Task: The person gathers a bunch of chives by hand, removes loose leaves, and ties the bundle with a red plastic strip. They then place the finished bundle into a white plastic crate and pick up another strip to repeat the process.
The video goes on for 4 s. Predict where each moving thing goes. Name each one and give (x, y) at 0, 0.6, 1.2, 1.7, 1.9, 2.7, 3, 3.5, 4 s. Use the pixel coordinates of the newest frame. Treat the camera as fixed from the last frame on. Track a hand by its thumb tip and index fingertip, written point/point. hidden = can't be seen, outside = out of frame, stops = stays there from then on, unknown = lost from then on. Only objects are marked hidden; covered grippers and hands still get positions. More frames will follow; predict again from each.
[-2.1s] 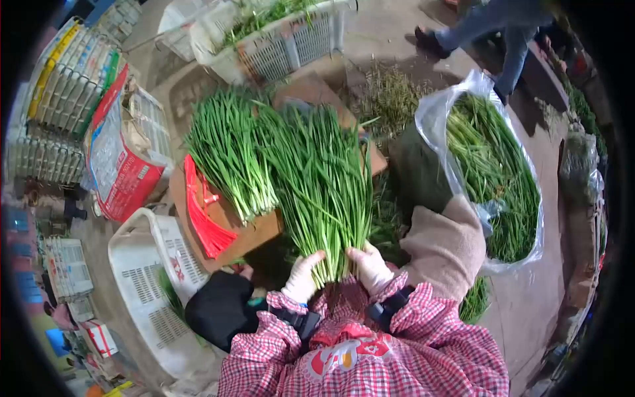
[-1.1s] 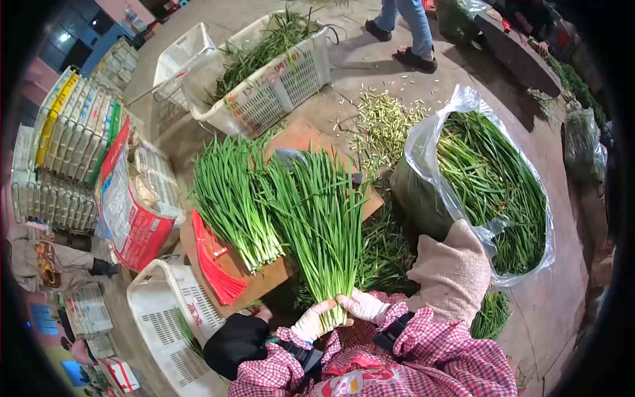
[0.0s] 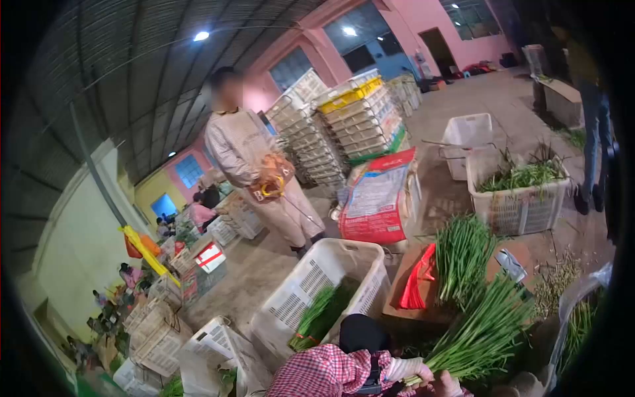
bunch of green chives: (476, 332) (476, 326) (476, 330) (474, 323) (473, 318) (453, 332) (448, 339) (455, 338) (456, 335)
left hand: (428, 379)/(425, 383) (412, 391)/(423, 391) (412, 394)/(418, 389) (406, 388)/(413, 384) (407, 379)/(415, 374) (382, 374)/(386, 370) (378, 378)/(385, 373) (388, 376)/(394, 371) (387, 376)/(388, 372)
right hand: (438, 369)/(431, 373) (442, 372)/(438, 355) (443, 372)/(441, 353) (433, 372)/(437, 354) (430, 375)/(434, 355) (522, 350)/(523, 336) (495, 329)/(510, 312) (499, 321)/(495, 325) (530, 370)/(540, 338)

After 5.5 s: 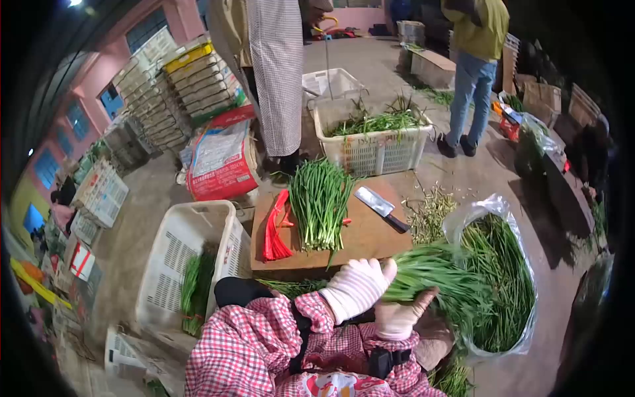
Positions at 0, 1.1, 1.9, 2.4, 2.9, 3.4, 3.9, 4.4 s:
bunch of green chives: (432, 278) (408, 203) (313, 198) (312, 195) (320, 198) (322, 192) (320, 185) (314, 193)
left hand: (377, 277)/(385, 260) (345, 281)/(333, 236) (314, 221)/(313, 216) (317, 220)/(315, 216) (318, 220)/(314, 224) (317, 221)/(308, 225) (319, 224)/(312, 223) (290, 228)/(289, 230)
right hand: (438, 288)/(420, 260) (373, 225)/(364, 220) (319, 192)/(330, 186) (323, 198)/(326, 186) (314, 271)/(304, 275) (310, 249)/(307, 246) (300, 202)/(293, 195) (307, 209)/(304, 208)

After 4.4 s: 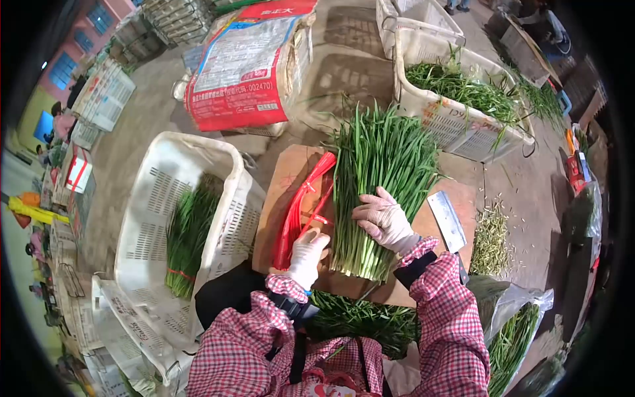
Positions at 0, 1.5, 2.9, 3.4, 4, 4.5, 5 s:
bunch of green chives: (377, 184) (387, 190) (394, 190) (394, 190) (378, 196) (384, 198) (445, 252)
red plastic strip: (319, 219) (325, 214) (401, 250) (396, 240) (332, 242) (333, 253) (347, 238)
left hand: (325, 235)/(321, 230) (335, 216)/(336, 216) (322, 216)/(320, 216) (339, 217)/(337, 214) (314, 213)/(312, 215) (315, 216)/(312, 219) (345, 234)/(342, 233)
right hand: (362, 222)/(357, 218) (370, 248)/(360, 244) (411, 254)/(410, 244) (402, 247)/(402, 238) (340, 261)/(341, 251) (344, 269)/(345, 264) (361, 288)/(362, 283)

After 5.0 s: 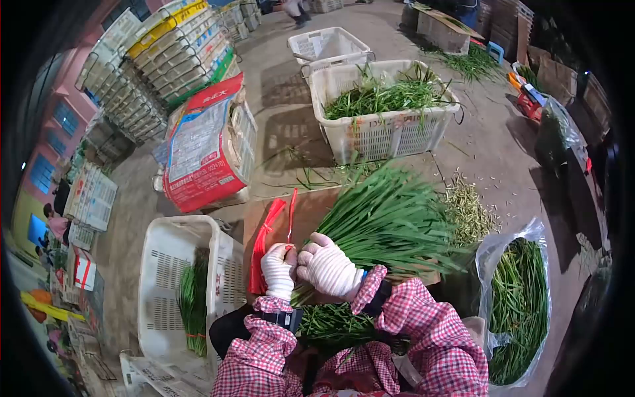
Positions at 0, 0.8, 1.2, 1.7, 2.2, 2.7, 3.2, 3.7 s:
bunch of green chives: (377, 233) (309, 232) (309, 229) (305, 224) (311, 227) (310, 224) (311, 227) (318, 224)
red plastic strip: (290, 248) (301, 266) (302, 265) (304, 267) hidden hidden hidden hidden
left hand: (293, 248)/(291, 248) (310, 262)/(312, 265) (312, 265)/(312, 264) (311, 265)/(312, 264) (314, 261)/(295, 256) (334, 265)/(298, 255) (332, 267)/(297, 258) (333, 267)/(301, 256)
right hand: (304, 276)/(306, 274) (339, 259)/(339, 256) (342, 267)/(350, 248) (337, 284)/(355, 248) (348, 271)/(354, 240) (343, 281)/(355, 247) (347, 276)/(350, 247) (333, 277)/(350, 242)

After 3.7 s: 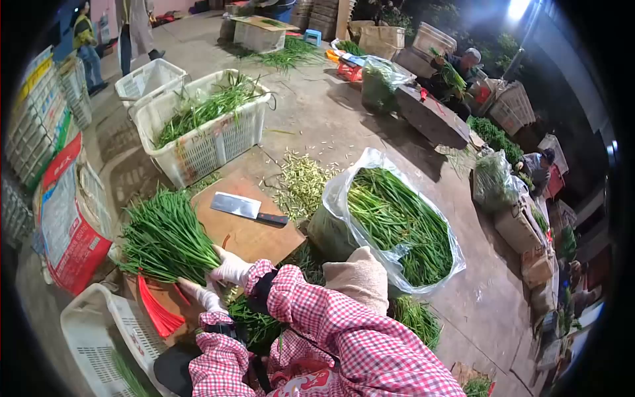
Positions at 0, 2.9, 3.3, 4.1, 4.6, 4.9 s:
red plastic strip: hidden (188, 306) (186, 293) (182, 298) stops
single chive leaf: hidden hidden (424, 130) (276, 343) hidden hidden
left hand: (208, 273)/(179, 277) (194, 306)/(195, 304) (198, 299)/(193, 295) (184, 290)/(189, 291) (184, 294)/(189, 298) (185, 293)/(187, 299)
right hand: (205, 274)/(205, 240) (295, 166)/(297, 167) (417, 153)/(415, 155) (272, 327)/(265, 318) (236, 320)/(231, 314) (252, 290)/(251, 285)

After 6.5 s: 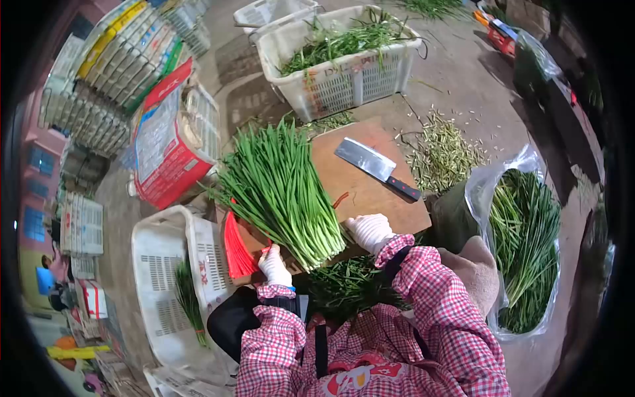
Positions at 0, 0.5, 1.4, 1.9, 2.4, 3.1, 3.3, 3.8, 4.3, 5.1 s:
bunch of green chives: (283, 194) (283, 194) (283, 194) (276, 195) (283, 189) (359, 203) (361, 199) (364, 198) (361, 195) (355, 225)
red plastic strip: (266, 249) (268, 249) (317, 215) (267, 252) (262, 260) (291, 246) (293, 239) (291, 238) (292, 236) hidden
left hand: (275, 243)/(274, 249) (275, 242)/(277, 245) (273, 238)/(274, 239) (252, 242)/(254, 246) (251, 250)/(253, 252) (280, 230)/(279, 223) (282, 226)/(282, 221) (283, 232)/(281, 226) (283, 230)/(282, 226) (314, 236)/(311, 235)
right hand: (357, 229)/(355, 227) (388, 317)/(385, 309) (319, 221)/(320, 215) (274, 256)/(274, 249) (271, 269)/(272, 264) (284, 246)/(284, 238) (288, 237)/(287, 230) (287, 231)/(288, 225) (289, 226)/(289, 220) (298, 226)/(296, 226)

